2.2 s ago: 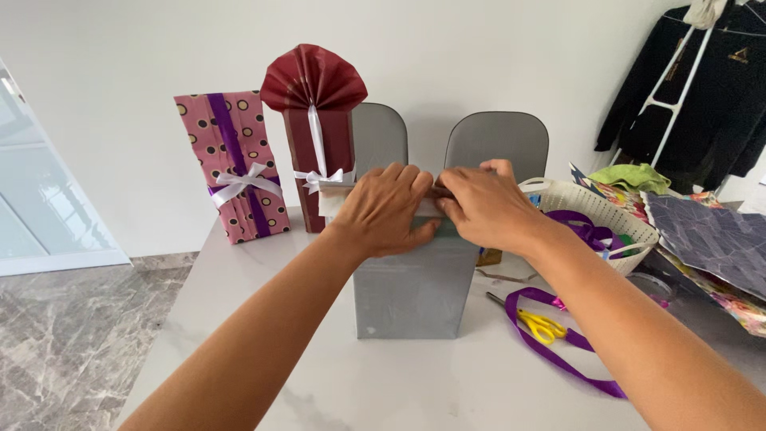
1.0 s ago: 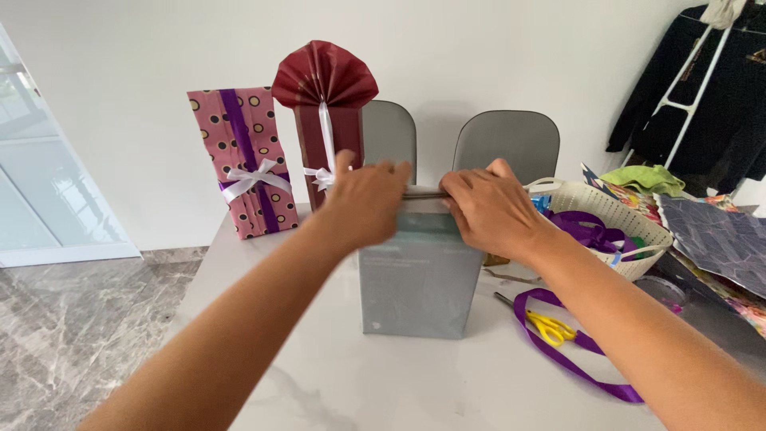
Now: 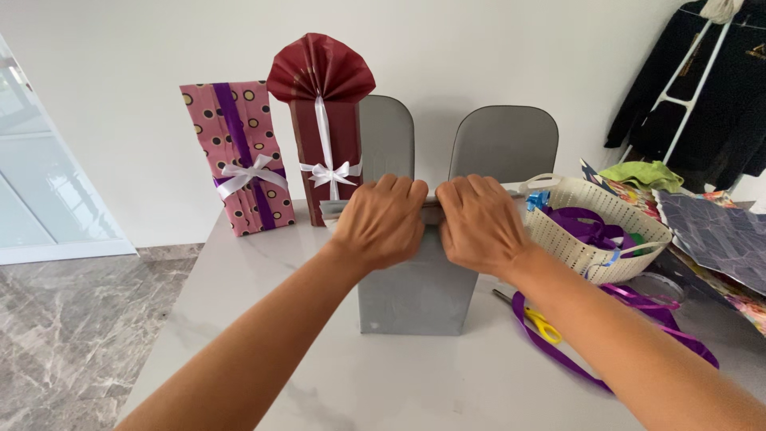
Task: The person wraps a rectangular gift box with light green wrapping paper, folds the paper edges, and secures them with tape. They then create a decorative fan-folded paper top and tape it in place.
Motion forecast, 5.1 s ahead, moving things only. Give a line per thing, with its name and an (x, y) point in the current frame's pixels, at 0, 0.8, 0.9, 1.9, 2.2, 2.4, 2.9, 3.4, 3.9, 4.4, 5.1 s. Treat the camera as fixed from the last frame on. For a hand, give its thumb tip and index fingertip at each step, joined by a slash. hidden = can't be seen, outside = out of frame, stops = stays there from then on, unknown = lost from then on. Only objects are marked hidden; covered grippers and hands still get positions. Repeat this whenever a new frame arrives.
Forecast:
left hand: (410, 213)/(407, 208) (419, 198)/(402, 208) (414, 199)/(403, 208) (389, 233)/(382, 205) (383, 231)/(377, 214) (388, 228)/(380, 217) (388, 226)/(383, 212) (387, 226)/(384, 215) (387, 227)/(385, 217) (388, 225)/(388, 216) (386, 230)/(386, 202)
right hand: (448, 215)/(445, 203) (432, 201)/(437, 199) (427, 210)/(433, 198) (423, 230)/(433, 208) (425, 231)/(429, 211) (429, 232)/(430, 213) (452, 233)/(453, 209) (474, 229)/(462, 207) (488, 233)/(464, 208) (489, 240)/(471, 181) (421, 225)/(400, 202)

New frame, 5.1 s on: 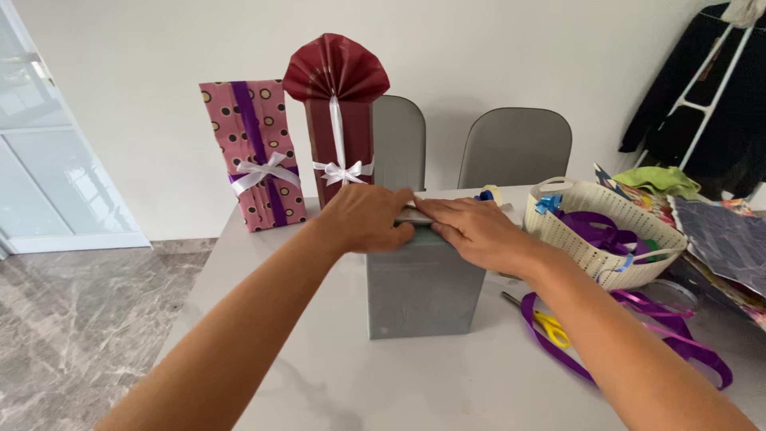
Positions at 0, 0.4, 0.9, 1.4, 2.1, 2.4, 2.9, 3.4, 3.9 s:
left hand: (401, 229)/(402, 202) (357, 236)/(366, 204) (345, 230)/(350, 200) (320, 227)/(331, 202) (433, 258)/(417, 205) (430, 271)/(420, 212) (424, 224)/(419, 224) (406, 234)/(408, 213) (401, 226)/(417, 219)
right hand: (436, 225)/(416, 202) (437, 230)/(416, 210) (436, 230)/(417, 211) (436, 231)/(416, 213) (439, 233)/(424, 212) (439, 242)/(433, 207) (438, 261)/(440, 230) (437, 258)/(438, 231) (440, 248)/(429, 225)

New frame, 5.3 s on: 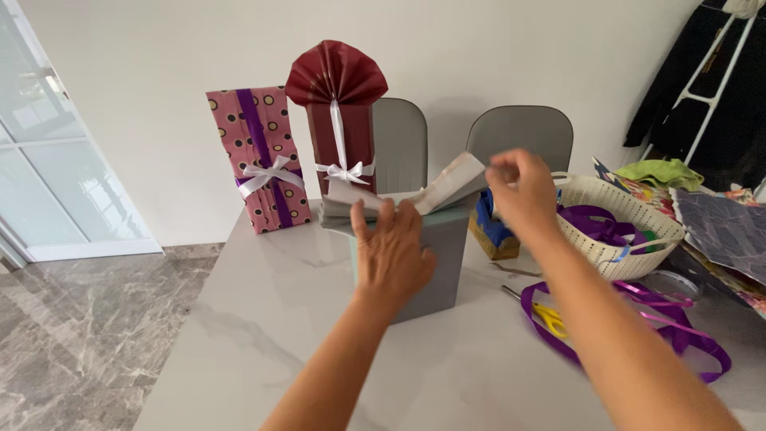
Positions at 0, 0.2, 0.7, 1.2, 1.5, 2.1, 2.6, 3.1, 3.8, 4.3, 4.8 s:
left hand: (426, 249)/(409, 213) (426, 252)/(417, 218) (436, 254)/(425, 219) (441, 252)/(424, 213) (440, 252)/(427, 215) (440, 257)/(427, 223) (433, 255)/(426, 226) (424, 252)/(420, 221) (436, 248)/(420, 217) stops
right hand: (488, 174)/(495, 167) (472, 158)/(477, 160) (419, 140)/(421, 133) (406, 158)/(375, 150) (411, 151)/(393, 148) (415, 145)/(406, 144) (434, 140)/(424, 140) (514, 170)/(504, 164) (508, 221)/(512, 227) (530, 227)/(527, 231) (512, 245)/(520, 252)

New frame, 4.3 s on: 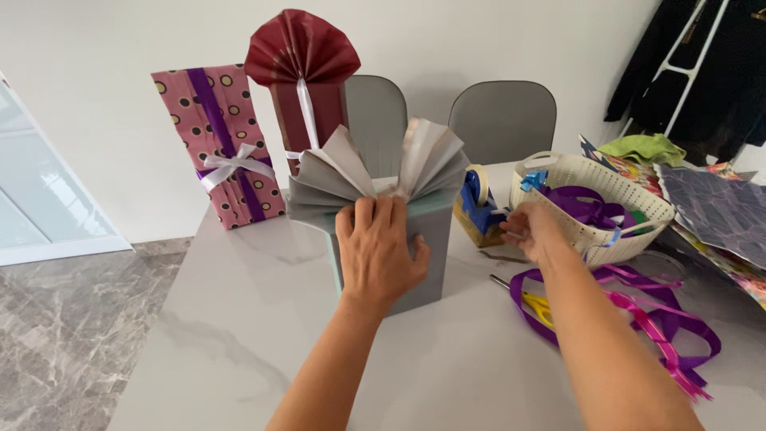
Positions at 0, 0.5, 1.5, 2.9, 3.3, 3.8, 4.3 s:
gift box wrapped in gray-green paper with a pleated fan top: (388, 242) (387, 241) (391, 253) stops
left hand: (417, 239)/(400, 207) (414, 242)/(396, 207) (387, 215)/(387, 191) (369, 204)/(367, 179) (370, 208)/(374, 197) (377, 210)/(388, 200) (378, 208)/(383, 198)
right hand: (516, 210)/(513, 214) (497, 229)/(506, 235) (396, 169)/(390, 169) (392, 197)/(394, 195) (391, 199)/(403, 189) (389, 200)/(411, 179) (398, 208)/(397, 205)

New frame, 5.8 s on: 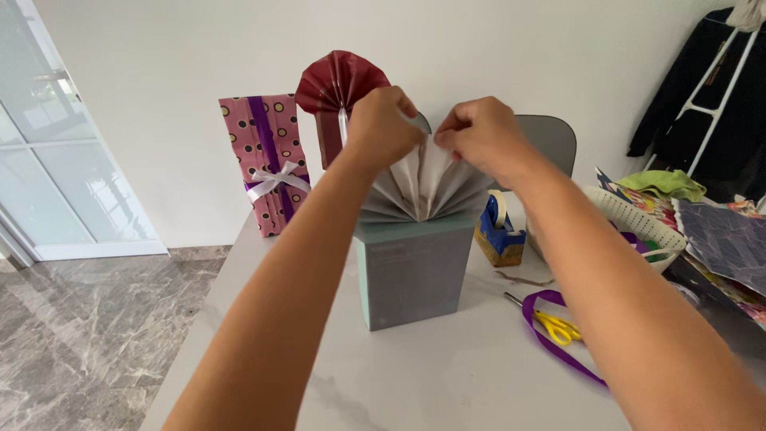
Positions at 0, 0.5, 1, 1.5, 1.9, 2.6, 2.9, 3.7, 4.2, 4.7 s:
gift box wrapped in gray-green paper with a pleated fan top: (414, 254) (412, 255) (406, 256) (356, 284) (370, 305) (360, 313) stops
left hand: (418, 138)/(407, 118) (384, 194)/(374, 176) (386, 282)/(356, 235) (351, 309)/(372, 278) (415, 336)/(408, 302) (443, 296)/(436, 279) (442, 300)/(442, 284) (459, 293)/(457, 292) stops
right hand: (439, 140)/(440, 141) (489, 152)/(488, 151) (463, 243)/(464, 237) (500, 265)/(496, 261) (485, 274)/(479, 268) (463, 281)/(460, 278) (479, 290)/(469, 293) (471, 296)/(475, 291) (472, 295)/(470, 292) (505, 239)/(502, 240)

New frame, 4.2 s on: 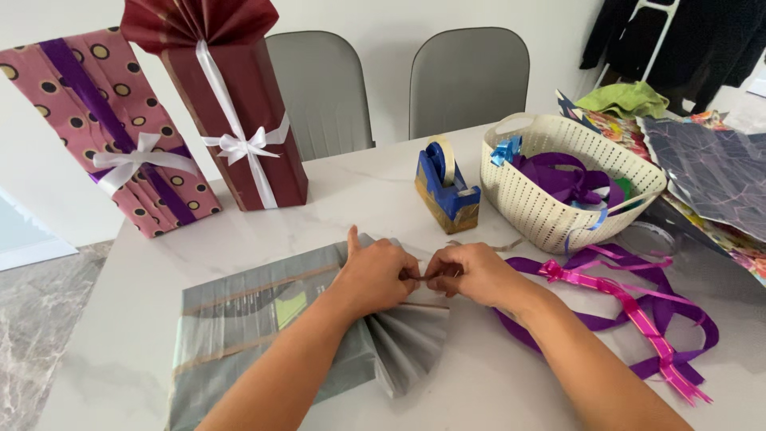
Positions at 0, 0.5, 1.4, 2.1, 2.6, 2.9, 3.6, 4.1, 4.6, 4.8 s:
right hand: (432, 287)/(429, 282) (465, 207)/(461, 207) (473, 189)/(474, 193) (475, 204)/(475, 205) (446, 256)/(444, 257) (435, 274)/(432, 278) (426, 284)/(422, 268) (426, 280)/(430, 257) (426, 282)/(419, 272) (425, 283)/(420, 274)

